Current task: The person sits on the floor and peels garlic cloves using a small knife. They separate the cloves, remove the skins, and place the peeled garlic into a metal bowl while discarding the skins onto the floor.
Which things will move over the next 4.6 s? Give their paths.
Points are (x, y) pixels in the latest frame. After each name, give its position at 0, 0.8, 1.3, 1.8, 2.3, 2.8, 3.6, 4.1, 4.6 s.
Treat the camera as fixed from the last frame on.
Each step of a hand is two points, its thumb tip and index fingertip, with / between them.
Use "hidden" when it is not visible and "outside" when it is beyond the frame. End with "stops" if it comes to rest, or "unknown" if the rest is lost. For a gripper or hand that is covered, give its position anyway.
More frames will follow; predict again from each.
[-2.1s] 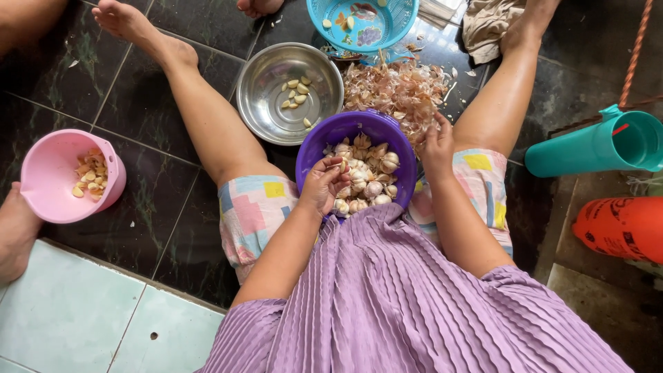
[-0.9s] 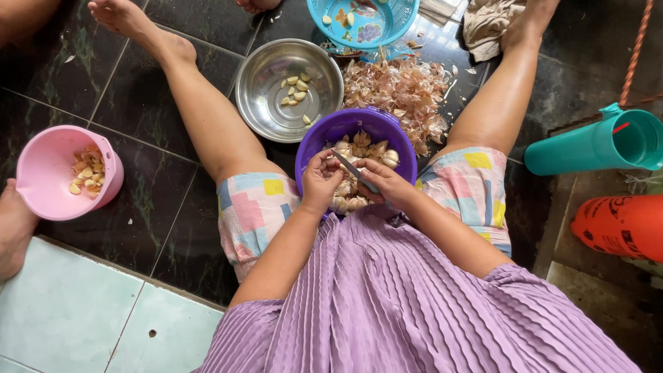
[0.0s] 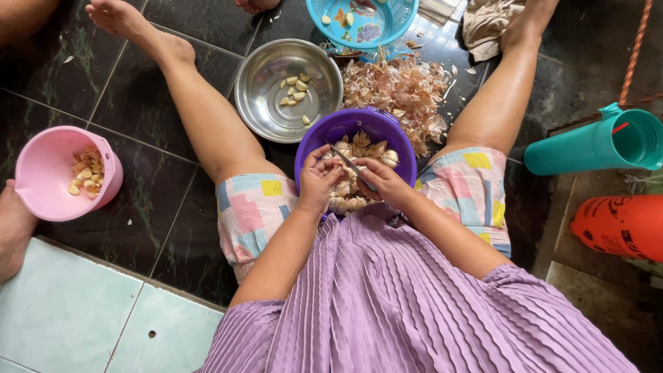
small knife: (352, 167) (432, 114) (439, 130) (380, 157) (372, 158) (366, 155) hidden hidden hidden
garlic clove: (331, 156) (311, 120) (273, 99) stops
garlic clove: hidden hidden hidden (362, 158) (359, 163) (345, 162) (353, 164) stops
left hand: (342, 167)/(328, 146) (326, 114)/(324, 102) (345, 167)/(339, 163) (361, 159)/(359, 156) (362, 168)/(362, 166) (343, 159)/(346, 159) (347, 161)/(351, 166) (351, 164)/(348, 171) (356, 168)/(351, 174)
right hand: (364, 170)/(352, 165) (424, 125)/(429, 112) (424, 130)/(440, 117) (366, 174)/(377, 139) (366, 174)/(368, 147) (369, 165)/(367, 140) (365, 170)/(354, 158) (364, 169)/(355, 159) (367, 164)/(358, 164)

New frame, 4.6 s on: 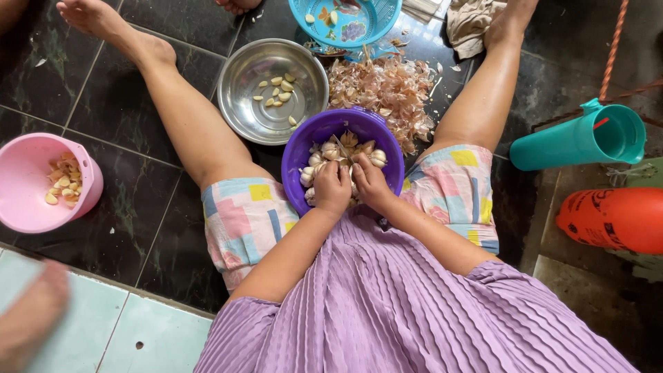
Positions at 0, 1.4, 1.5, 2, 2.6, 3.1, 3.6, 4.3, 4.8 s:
small knife: hidden (357, 159) (356, 156) (357, 145) (363, 149) (361, 163) (361, 162) (370, 146) (372, 119)
garlic clove: (345, 164) (350, 162) (341, 160) (348, 165) (345, 159) (345, 162) (345, 163) (354, 161) (343, 143)
left hand: (345, 167)/(340, 173) (348, 171)/(348, 159) (348, 173)/(345, 155) (346, 170)/(343, 155) (348, 167)/(343, 157) (343, 161)/(340, 161) (336, 162)/(334, 162) (333, 160)/(332, 161) (331, 162)/(335, 157)
right hand: (355, 162)/(347, 163) (358, 162)/(355, 163) (360, 159)/(357, 158) (365, 153)/(357, 146) (356, 168)/(363, 140) (348, 177)/(350, 149) (349, 175)/(359, 142) (360, 162)/(368, 137) (355, 137)/(374, 111)

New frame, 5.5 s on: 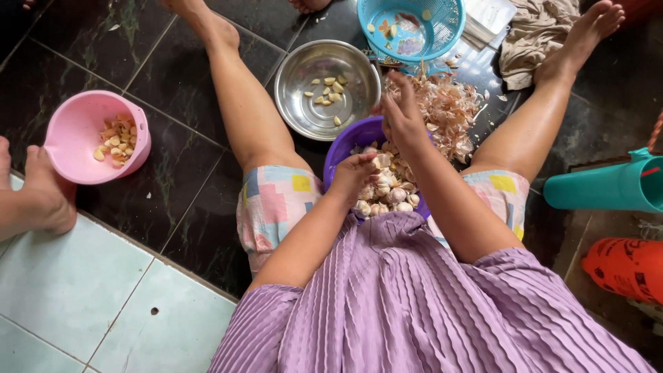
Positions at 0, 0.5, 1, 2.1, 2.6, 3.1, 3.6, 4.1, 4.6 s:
small knife: (402, 151) (387, 165) (389, 168) (387, 166) (393, 165) (391, 161) (450, 132) (423, 146) (382, 165)
garlic clove: (374, 130) (345, 120) stops
left hand: (375, 164)/(375, 155) (378, 162)/(376, 161) (381, 165)/(376, 165) (382, 174)/(365, 138) (377, 173)/(372, 143) (380, 166)/(376, 159) stops
right hand: (384, 96)/(387, 75) (400, 176)/(387, 162) (399, 174)/(385, 165) (397, 173)/(387, 159) (402, 168)/(391, 161) (403, 170)/(392, 162) (452, 142)/(450, 128) (428, 156)/(431, 135) (393, 176)/(386, 156)

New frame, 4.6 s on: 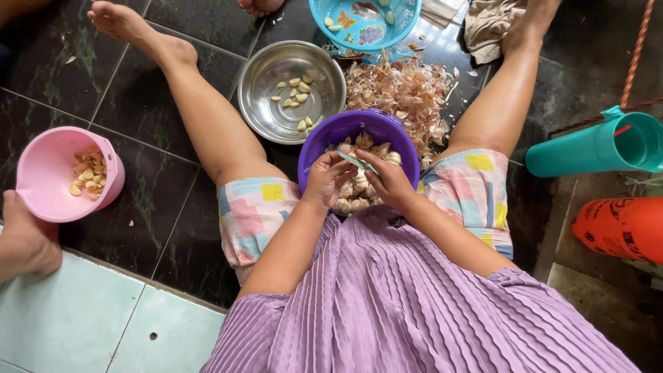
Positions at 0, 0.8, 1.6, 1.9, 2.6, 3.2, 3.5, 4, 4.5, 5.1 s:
small knife: (354, 162) (353, 166) (354, 166) (352, 165) (369, 145) (428, 112) (429, 112) (438, 118) (433, 126) (367, 146)
garlic clove: (347, 160) (347, 161) (345, 161) (344, 162) (350, 164) (232, 136) (270, 96) (285, 82) stops
left hand: (350, 161)/(347, 155) (352, 163)/(351, 156) (352, 166)/(353, 156) (352, 165)/(351, 159) (349, 164)/(352, 158) (228, 137)/(229, 137) (260, 109)/(260, 98) (365, 162)/(365, 156) (371, 146)/(371, 144) (363, 151)/(354, 146)
right hand: (366, 171)/(357, 151) (363, 175)/(356, 157) (361, 175)/(355, 158) (360, 173)/(354, 155) (382, 155)/(375, 145) (433, 124)/(428, 115) (433, 123)/(428, 112) (434, 123)/(441, 104) (430, 129)/(433, 111) (380, 158)/(369, 143)

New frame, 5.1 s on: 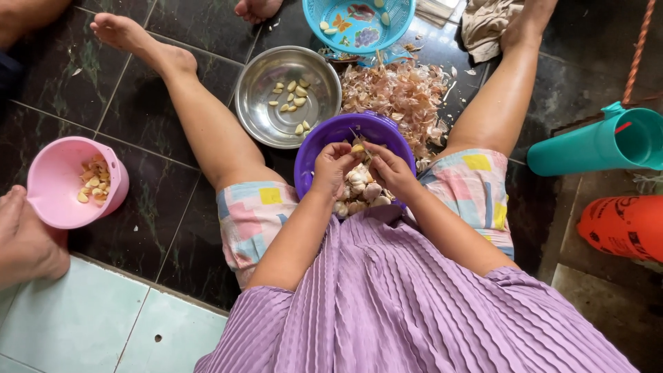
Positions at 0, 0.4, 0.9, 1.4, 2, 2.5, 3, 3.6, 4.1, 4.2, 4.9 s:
small knife: (364, 146) (363, 148) (363, 146) (363, 144) (370, 146) (361, 150) (367, 145) (427, 119) (438, 115) (430, 120) (363, 155)
left hand: (359, 151)/(350, 146) (360, 152)/(353, 148) (361, 151)/(354, 150) (362, 155)/(357, 154) (360, 153)/(359, 148) (361, 160)/(358, 152) (367, 169)/(364, 155) (362, 167)/(365, 151) (350, 153)/(351, 143) (353, 156)/(351, 145) (356, 157)/(352, 147)
right hand: (376, 158)/(365, 143) (372, 159)/(361, 146) (372, 156)/(362, 147) (374, 154)/(363, 150) (378, 150)/(371, 152) (372, 158)/(366, 160) (380, 154)/(372, 153) (427, 124)/(426, 113) (430, 122)/(442, 104) (414, 131)/(410, 116) (376, 160)/(361, 153)

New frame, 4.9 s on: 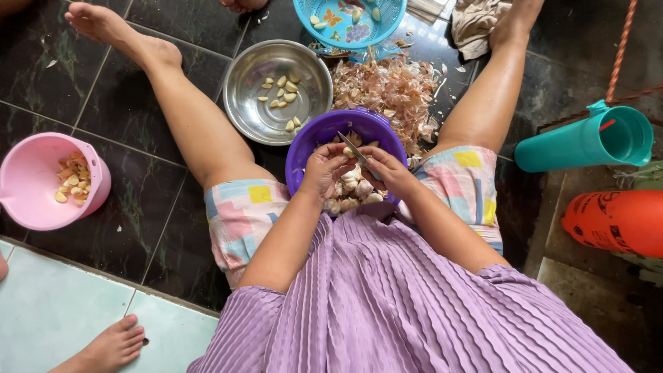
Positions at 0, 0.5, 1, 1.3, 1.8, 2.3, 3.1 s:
small knife: (357, 154) (356, 153) (356, 151) (359, 155) (363, 154) (362, 153) (422, 107)
left hand: (349, 156)/(346, 146) (350, 156)/(343, 146) (350, 160)/(347, 146) (349, 161)/(342, 135) (350, 159)/(336, 129) (351, 158)/(332, 130) (338, 148)/(332, 134)
right hand: (370, 160)/(355, 153) (363, 161)/(353, 150) (370, 159)/(355, 148) (370, 160)/(357, 146) (371, 158)/(359, 152) (371, 157)/(360, 153) (423, 120)/(424, 104)

